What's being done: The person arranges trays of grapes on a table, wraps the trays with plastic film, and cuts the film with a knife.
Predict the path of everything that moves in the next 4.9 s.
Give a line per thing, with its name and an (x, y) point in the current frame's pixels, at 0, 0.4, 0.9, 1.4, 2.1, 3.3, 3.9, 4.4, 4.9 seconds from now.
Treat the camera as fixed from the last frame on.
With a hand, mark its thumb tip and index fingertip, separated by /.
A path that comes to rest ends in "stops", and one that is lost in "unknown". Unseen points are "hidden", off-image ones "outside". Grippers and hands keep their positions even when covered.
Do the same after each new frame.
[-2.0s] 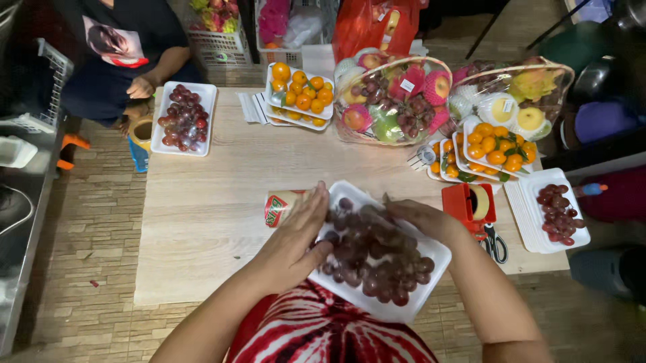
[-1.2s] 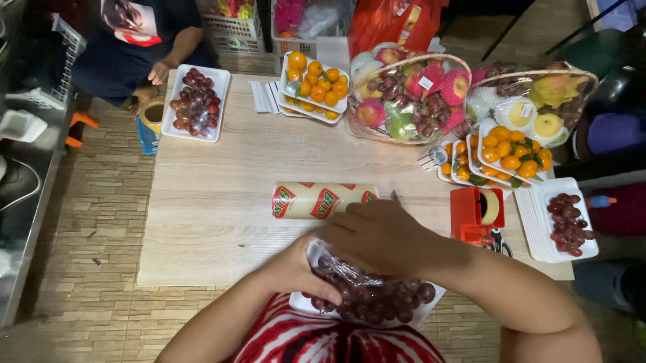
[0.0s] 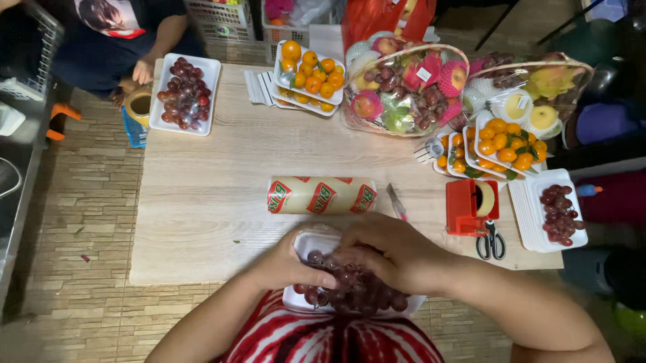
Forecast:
white tray with large bunch of grapes: (353, 277) (362, 281) (355, 277) (363, 278) (357, 280) (369, 289) (369, 288) (362, 282) (434, 310)
left hand: (335, 283)/(347, 244) (336, 299)/(347, 259) (321, 292)/(333, 247) (329, 298)/(341, 252) (342, 298)/(352, 252) (345, 281)/(363, 265) (350, 289)/(338, 233) (326, 242)/(343, 246) (440, 261)/(433, 257)
right hand: (346, 255)/(343, 257) (376, 212)/(375, 204) (428, 269)/(402, 267) (432, 268)/(438, 269) (388, 282)/(390, 287) (366, 238)/(360, 241) (349, 254)/(352, 258) (381, 299)/(368, 295) (414, 294)/(391, 288)

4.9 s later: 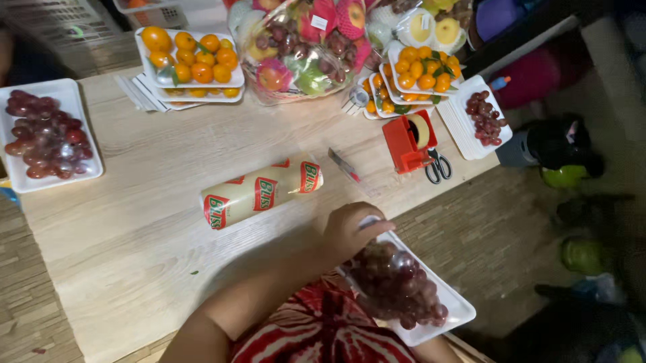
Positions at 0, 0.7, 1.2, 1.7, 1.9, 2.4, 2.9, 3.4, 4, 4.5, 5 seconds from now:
white tray with large bunch of grapes: (401, 282) (376, 218) (396, 220) (397, 217) (397, 217) (397, 217) (397, 217) (380, 218) (375, 221) stops
left hand: (394, 220)/(387, 217) (361, 205)/(361, 184) (410, 217)/(412, 204) (398, 161)/(417, 169) (415, 160)/(421, 171) (425, 173)/(423, 170) (392, 185)/(393, 181) (376, 185)/(362, 161) (400, 164)/(422, 171) (426, 174)/(421, 172) (427, 183)/(422, 176)
right hand: (384, 249)/(362, 251) (387, 228)/(409, 217) (424, 196)/(421, 195) (423, 163)/(430, 156) (449, 193)/(444, 195) (444, 219)/(442, 221) (398, 235)/(409, 212) (391, 233)/(396, 225) (418, 166)/(419, 165) (448, 224)/(441, 226) (437, 237)/(445, 216)

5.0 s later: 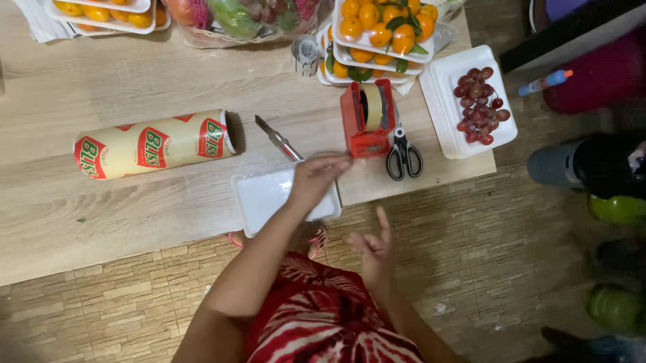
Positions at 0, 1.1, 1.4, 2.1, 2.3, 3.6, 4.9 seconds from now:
white tray with large bunch of grapes: (281, 198) (281, 198) (281, 198) (281, 198) (281, 198) (284, 193) (205, 248)
left hand: (354, 163)/(350, 152) (317, 150)/(321, 146) (353, 138)/(373, 154) (381, 157)/(378, 153) (385, 159)/(381, 153) (253, 165)/(245, 153) (93, 246)/(130, 240)
right hand: (353, 233)/(380, 210) (388, 145)/(387, 168) (365, 140)/(366, 140) (383, 222)/(382, 229) (390, 225)/(387, 227) (261, 229)/(274, 227) (292, 275)/(285, 278)

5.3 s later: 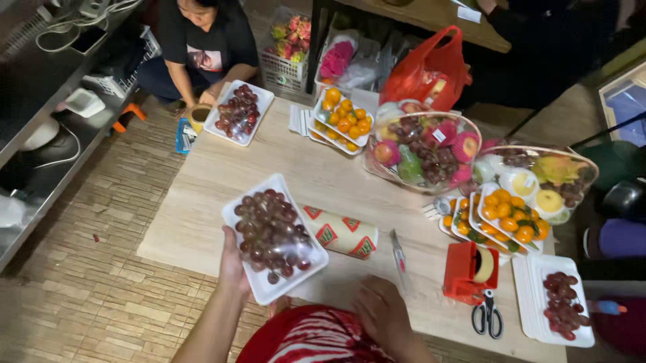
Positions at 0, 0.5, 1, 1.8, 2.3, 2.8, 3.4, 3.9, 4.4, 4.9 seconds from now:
white tray with large bunch of grapes: (274, 237) (236, 118) (245, 116) hidden hidden hidden hidden (238, 102) stops
white tray with small bunch of grapes: (561, 300) (561, 300) (561, 300) (561, 300) (549, 302) (549, 303) (505, 310) (403, 268) (377, 300) (321, 269)
Bliss plastic film roll: (333, 232) (333, 232) (333, 232) (333, 232) (333, 232) (333, 232) (333, 232) (333, 232) (326, 225) (334, 198)
left hand: (226, 221)/(260, 217) (209, 88)/(221, 94) (238, 82)/(228, 90) unknown
right hand: (355, 301)/(357, 289) (364, 288)/(365, 279) (389, 359)/(385, 360) (577, 361)/(575, 355) (574, 337)/(581, 342) (573, 338)/(580, 338) (529, 349)/(533, 343) (422, 301)/(424, 299) (396, 324)/(401, 321) (346, 279)/(347, 271)

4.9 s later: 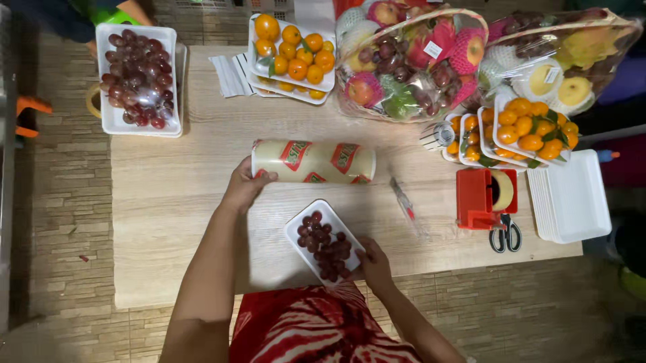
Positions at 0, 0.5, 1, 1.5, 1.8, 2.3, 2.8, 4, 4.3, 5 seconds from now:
white tray with small bunch of grapes: (325, 243) (318, 232) (310, 236) stops
Bliss plastic film roll: (313, 162) (310, 182) (310, 187) (311, 183) (299, 188) (313, 185) (315, 181) (308, 205) (309, 224) (309, 198)
left hand: (278, 170)/(268, 156) (270, 197)/(262, 180) (271, 208)/(264, 185) (269, 202)/(260, 179) (267, 202)/(243, 172) (277, 154)/(283, 152) (267, 157)/(270, 153) (259, 221)/(268, 222) (250, 260)/(256, 258) (280, 273)/(261, 259)
right hand: (355, 250)/(353, 239) (357, 214)/(356, 205) (322, 203)/(325, 200) (277, 181)/(279, 178) (267, 169)/(271, 163) (296, 162)/(295, 154) (313, 174)/(327, 166) (375, 218)/(371, 215) (381, 260)/(376, 259) (336, 271)/(344, 259)

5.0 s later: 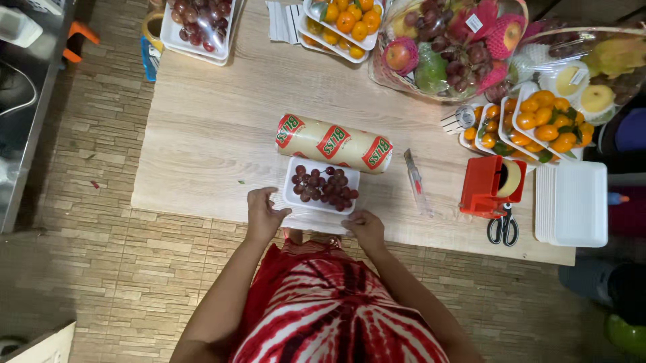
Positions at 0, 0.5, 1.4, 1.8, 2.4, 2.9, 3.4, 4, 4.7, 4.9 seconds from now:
white tray with small bunch of grapes: (322, 187) (322, 187) (321, 185) (322, 175) (324, 183) (323, 184) (330, 183) (349, 177) (348, 108) (348, 103)
left hand: (289, 210)/(274, 194) (286, 221)/(284, 201) (286, 193)/(286, 194) (291, 141)/(302, 153) (281, 147)/(292, 155) (277, 154)/(297, 157) (278, 156)/(303, 156) (274, 137)/(315, 134) (335, 133)/(332, 108) (335, 128)/(333, 103)
right hand: (341, 222)/(350, 215) (341, 230)/(353, 207) (366, 171)/(350, 171) (361, 150)/(351, 163) (373, 173)/(354, 194) (358, 192)/(354, 188) (334, 197)/(356, 182) (358, 182)/(382, 167) (404, 193)/(417, 184) (408, 194)/(420, 183)

